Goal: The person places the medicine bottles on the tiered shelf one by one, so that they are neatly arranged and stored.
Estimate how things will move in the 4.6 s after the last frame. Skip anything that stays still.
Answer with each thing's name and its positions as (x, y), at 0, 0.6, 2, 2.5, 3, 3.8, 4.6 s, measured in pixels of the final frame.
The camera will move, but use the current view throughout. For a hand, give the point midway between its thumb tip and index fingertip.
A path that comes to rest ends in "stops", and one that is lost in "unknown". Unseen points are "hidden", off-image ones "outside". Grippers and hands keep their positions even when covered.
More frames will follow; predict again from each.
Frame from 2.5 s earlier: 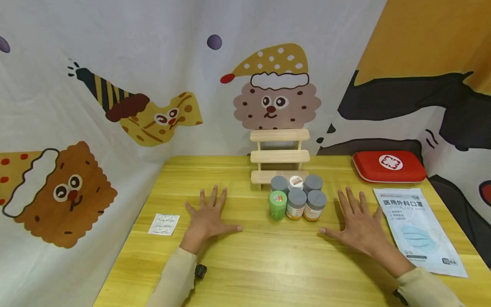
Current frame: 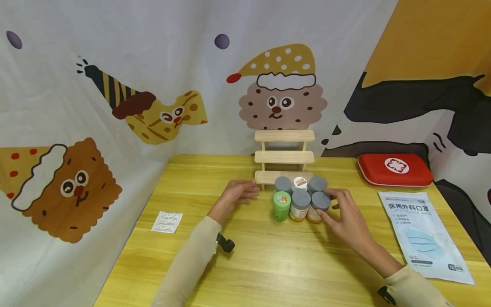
gray-capped medicine bottle: (318, 207) (318, 207) (312, 181) (290, 156) (280, 137) (270, 124) (268, 121)
right hand: (324, 203) (324, 203) (320, 173) (295, 147) (286, 130) (274, 117) (273, 112)

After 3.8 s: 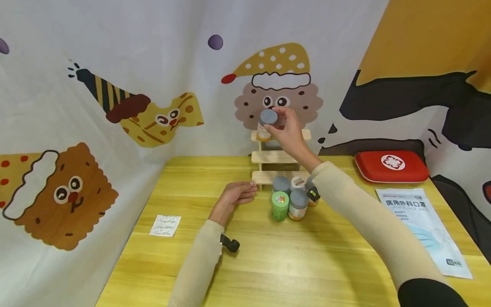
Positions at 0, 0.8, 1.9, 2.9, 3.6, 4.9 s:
right hand: (270, 117) (268, 112) (291, 129) (309, 174) (307, 198) (305, 202)

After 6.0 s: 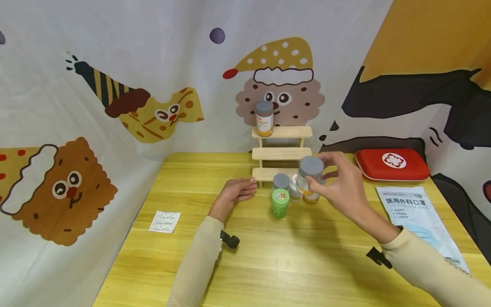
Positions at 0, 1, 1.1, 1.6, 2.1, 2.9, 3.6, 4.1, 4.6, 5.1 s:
gray-capped medicine bottle: (308, 175) (289, 135) (289, 130) (286, 120) stops
right hand: (315, 169) (295, 127) (294, 122) (291, 112) (289, 109) (289, 110) (301, 125) (298, 145) (288, 177) (283, 197)

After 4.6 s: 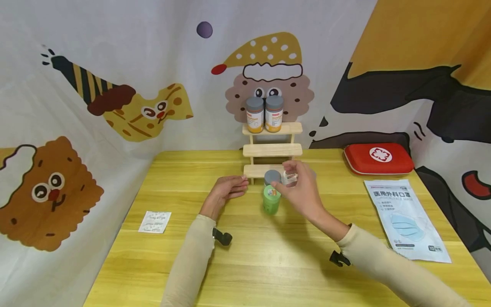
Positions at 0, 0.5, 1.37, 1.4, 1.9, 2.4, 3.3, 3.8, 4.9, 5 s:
green bottle: (271, 200) (272, 199) (271, 199) (271, 199) (272, 200) (278, 200) (303, 164) (302, 141) (295, 117) (295, 116)
right hand: (279, 173) (274, 194) (273, 197) (273, 197) (274, 198) (282, 195) (308, 159) (308, 135) (301, 110) (300, 108)

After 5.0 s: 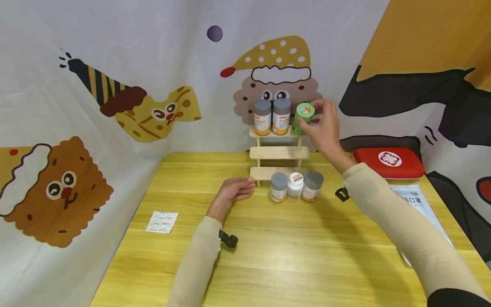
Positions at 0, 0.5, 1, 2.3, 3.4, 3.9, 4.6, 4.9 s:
right hand: (308, 111) (307, 107) (306, 105) (314, 119) (314, 167) (316, 177) stops

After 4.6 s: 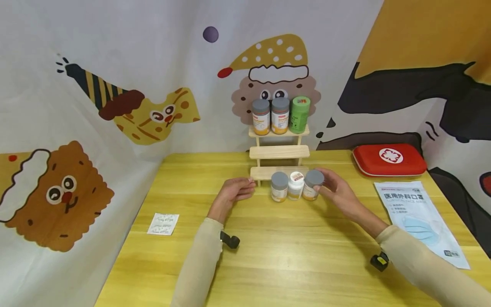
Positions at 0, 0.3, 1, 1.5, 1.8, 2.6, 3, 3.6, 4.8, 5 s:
gray-capped medicine bottle: (312, 185) (313, 185) (314, 175) (310, 161) (298, 154) (268, 144) (262, 140) stops
right hand: (316, 177) (317, 177) (318, 166) (314, 152) (302, 145) (272, 135) (264, 132) (262, 130) (266, 131) (269, 132)

